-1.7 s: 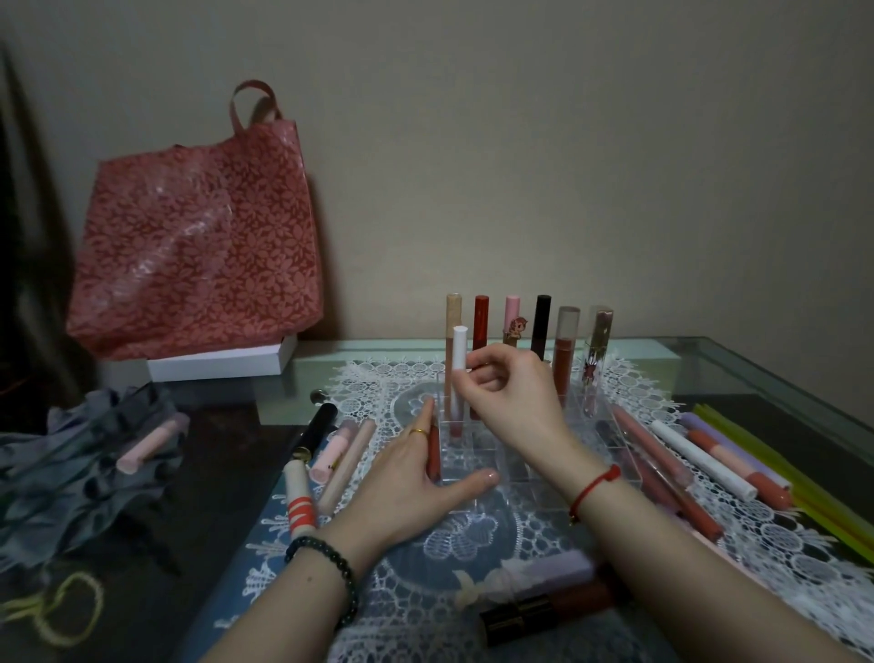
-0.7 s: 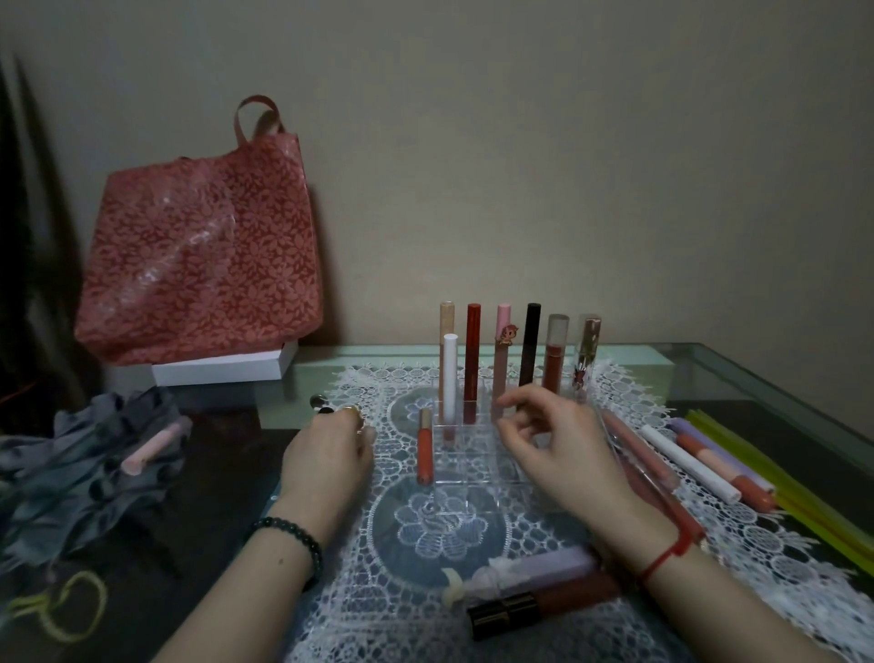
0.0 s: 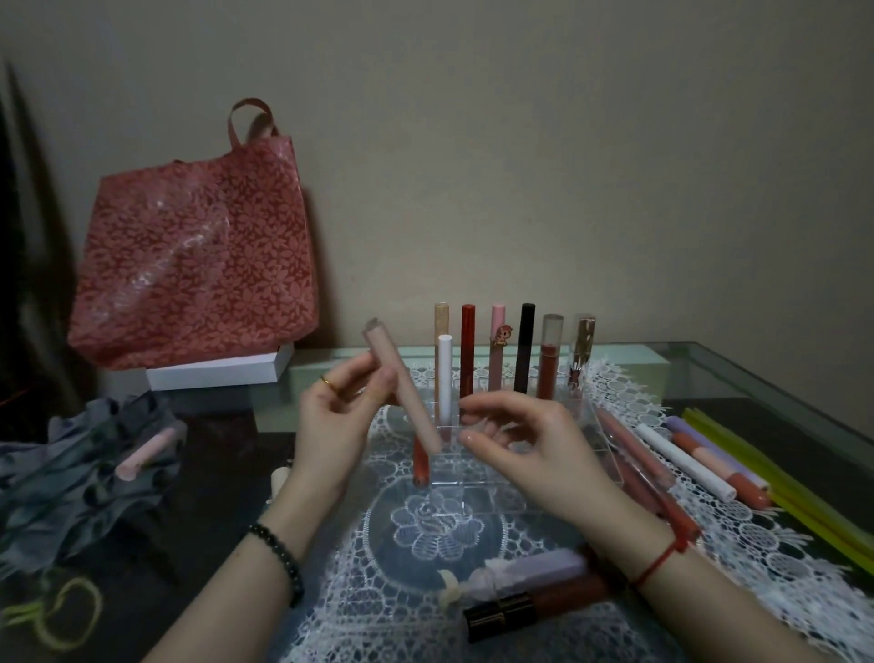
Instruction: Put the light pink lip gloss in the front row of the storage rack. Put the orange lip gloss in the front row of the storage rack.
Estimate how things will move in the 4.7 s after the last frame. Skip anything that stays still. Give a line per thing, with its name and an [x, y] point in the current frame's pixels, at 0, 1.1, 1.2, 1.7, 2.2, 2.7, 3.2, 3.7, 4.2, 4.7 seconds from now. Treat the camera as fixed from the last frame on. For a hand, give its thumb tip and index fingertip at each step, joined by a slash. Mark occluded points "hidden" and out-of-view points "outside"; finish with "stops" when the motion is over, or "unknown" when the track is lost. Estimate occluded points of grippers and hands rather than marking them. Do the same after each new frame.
slim nude-pink lip gloss: [403, 387] [473, 367] [467, 380] [464, 391] [467, 392] [480, 388] stops
orange lip gloss with metallic cap: [421, 461] [421, 461] [421, 461] [421, 461] [421, 461] [413, 437] [399, 436] [382, 337] [522, 384] [518, 371]
left hand: [391, 375]/[391, 356] [488, 491]/[436, 401] [484, 489]/[431, 400] [485, 490]/[432, 402] [460, 450]/[432, 402] [422, 443]/[424, 433] [382, 438]/[377, 410] [366, 379]/[375, 354] [484, 427]/[494, 404] [496, 477]/[422, 383]
right hand: [458, 439]/[450, 400] [470, 384]/[475, 366] [467, 391]/[473, 371] [467, 396]/[467, 369] [473, 401]/[469, 366] [487, 385]/[485, 353] [520, 400]/[519, 365] [523, 388]/[519, 358] [502, 398]/[507, 375] [504, 375]/[505, 353]

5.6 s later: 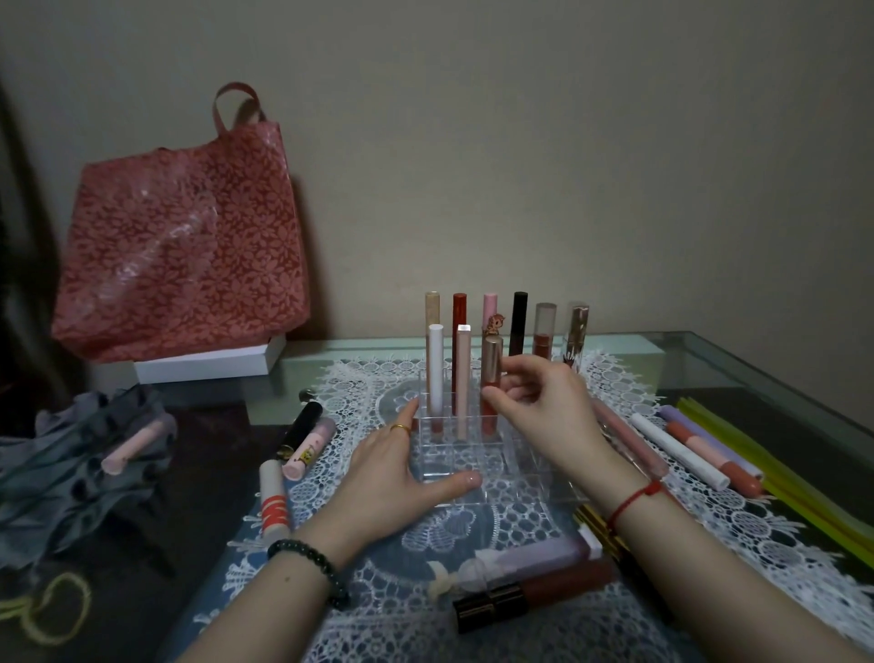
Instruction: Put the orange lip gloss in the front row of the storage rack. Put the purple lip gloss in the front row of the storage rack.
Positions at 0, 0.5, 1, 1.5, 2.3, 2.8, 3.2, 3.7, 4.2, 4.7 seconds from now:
lilac lip gloss with angel figurine cap: [516, 562] [516, 562] [516, 562] [519, 560] [487, 429] [499, 397] [533, 345] [527, 354] [519, 373] [519, 377]
left hand: [482, 482]/[421, 390] [488, 480]/[431, 386] [528, 560]/[524, 530] [500, 565]/[531, 532] [495, 429]/[475, 378] [494, 415]/[490, 358] [454, 396]/[424, 350] [480, 468]/[412, 370] [483, 468]/[422, 373] [484, 470]/[422, 373]
right hand: [485, 386]/[487, 359] [498, 380]/[503, 346] [530, 409]/[534, 395] [495, 490]/[486, 467] [499, 459]/[487, 424] [491, 431]/[485, 404] [512, 364]/[515, 354] [514, 372]/[516, 356] [513, 387]/[512, 360] [517, 388]/[515, 348]

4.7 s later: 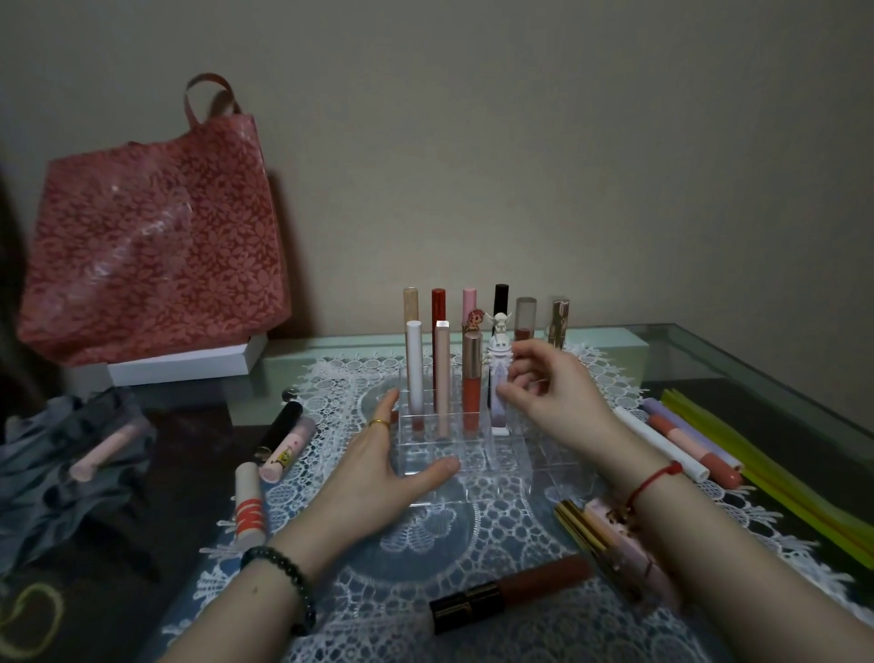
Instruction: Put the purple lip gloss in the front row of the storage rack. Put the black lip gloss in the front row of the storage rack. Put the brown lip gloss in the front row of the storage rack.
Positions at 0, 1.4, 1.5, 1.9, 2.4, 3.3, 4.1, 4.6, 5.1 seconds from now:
dark red lip gloss with black cap: [509, 592] [518, 589] [509, 590] [504, 517] [561, 325] [531, 370] [532, 375] stops
rosy brown lip gloss with black cap: hidden hidden hidden hidden [607, 462] [607, 462] [607, 462] [607, 462] [599, 443]
left hand: [462, 469]/[402, 371] [500, 650]/[473, 584] [490, 634]/[469, 585] [493, 523]/[486, 501] [450, 447]/[400, 355] [461, 493]/[402, 382] stops
right hand: [498, 385]/[496, 344] [513, 508]/[502, 475] [511, 527]/[504, 498] [505, 542]/[490, 514] [549, 333]/[562, 312] [524, 375]/[530, 353] [533, 374]/[542, 341] [595, 401]/[602, 391] [574, 436]/[570, 425]

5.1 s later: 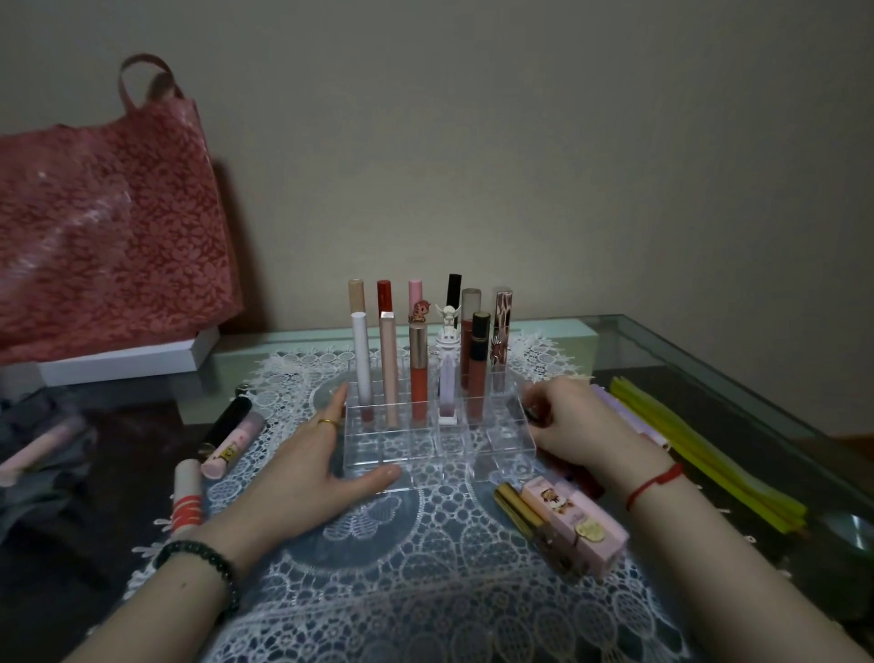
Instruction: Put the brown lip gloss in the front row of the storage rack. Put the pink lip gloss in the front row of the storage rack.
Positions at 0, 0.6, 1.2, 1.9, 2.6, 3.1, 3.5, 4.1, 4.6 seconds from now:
rosy brown lip gloss with black cap: [539, 427] [551, 406] [512, 342] [499, 361] [491, 351] stops
frosted pink rounded lip gloss: [541, 413] [541, 413] [541, 413] [541, 413] [541, 413] [540, 403] [566, 360] [367, 324] [341, 361]
left hand: [403, 476]/[352, 369] [402, 476]/[350, 369] [403, 475]/[350, 368] [405, 475]/[352, 369] [401, 477]/[349, 369] [403, 475]/[348, 368] [401, 468]/[346, 366] [385, 387]/[371, 337] [372, 404]/[361, 367]
right hand: [520, 421]/[516, 411] [528, 380]/[528, 354] [510, 324]/[521, 291] [494, 351]/[502, 320] [548, 371]/[552, 344] [522, 381]/[537, 382] [550, 334]/[569, 334] [380, 352]/[375, 290] [350, 370]/[346, 334]

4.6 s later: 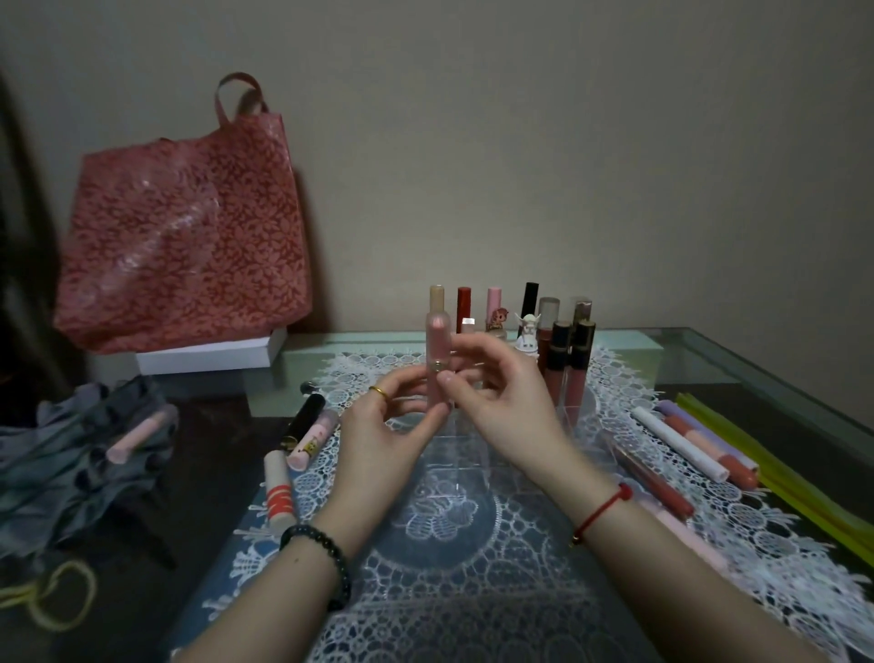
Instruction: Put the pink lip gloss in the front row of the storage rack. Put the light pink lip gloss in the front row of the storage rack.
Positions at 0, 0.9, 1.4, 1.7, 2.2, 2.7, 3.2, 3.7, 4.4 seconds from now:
frosted pink rounded lip gloss: [438, 366] [443, 392] stops
light pink lip gloss with clear end: [141, 435] [141, 435] [141, 435] [141, 435] [141, 435] [141, 431] [239, 354] [370, 431] hidden
left hand: [452, 409]/[445, 372] [456, 418]/[452, 393] [455, 418]/[450, 396] [453, 411]/[432, 365] [336, 355]/[323, 330] [157, 448]/[141, 432] [248, 370]/[244, 352] [382, 422]/[372, 391] [430, 407]/[401, 360]
right hand: [435, 374]/[434, 340] [440, 404]/[437, 372] [444, 397]/[442, 364] [505, 343]/[506, 305] [508, 389]/[501, 355] [470, 428]/[457, 397] [466, 424]/[453, 393] [476, 412]/[463, 383] [657, 398]/[657, 380]

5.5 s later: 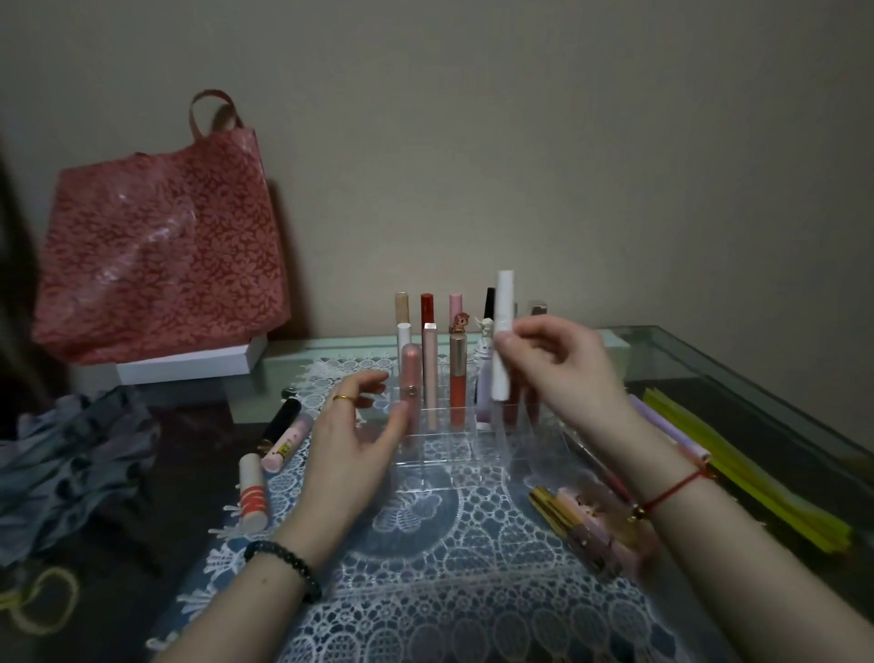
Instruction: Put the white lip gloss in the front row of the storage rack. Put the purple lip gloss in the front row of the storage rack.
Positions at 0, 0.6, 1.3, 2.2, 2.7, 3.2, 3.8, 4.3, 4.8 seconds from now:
white lip gloss tube: [503, 335] [437, 385] [432, 409] stops
purple lip gloss tube: [669, 428] [669, 428] [669, 428] [655, 419] [655, 418] [575, 370] [480, 365] [460, 404] [458, 405]
left hand: [410, 404]/[396, 373] [441, 436]/[438, 390] [435, 439]/[432, 397] [429, 441]/[433, 409] [430, 442]/[436, 410] [434, 442]/[439, 410] [424, 432]/[424, 395] [444, 455]/[400, 384] [450, 467]/[394, 378]
right hand: [496, 337]/[493, 333] [434, 391]/[434, 378] [427, 409]/[425, 391] [656, 420]/[659, 416] [664, 436]/[656, 423] [580, 401]/[560, 377] [466, 394]/[469, 373] [454, 407]/[454, 384] [453, 408]/[455, 378]

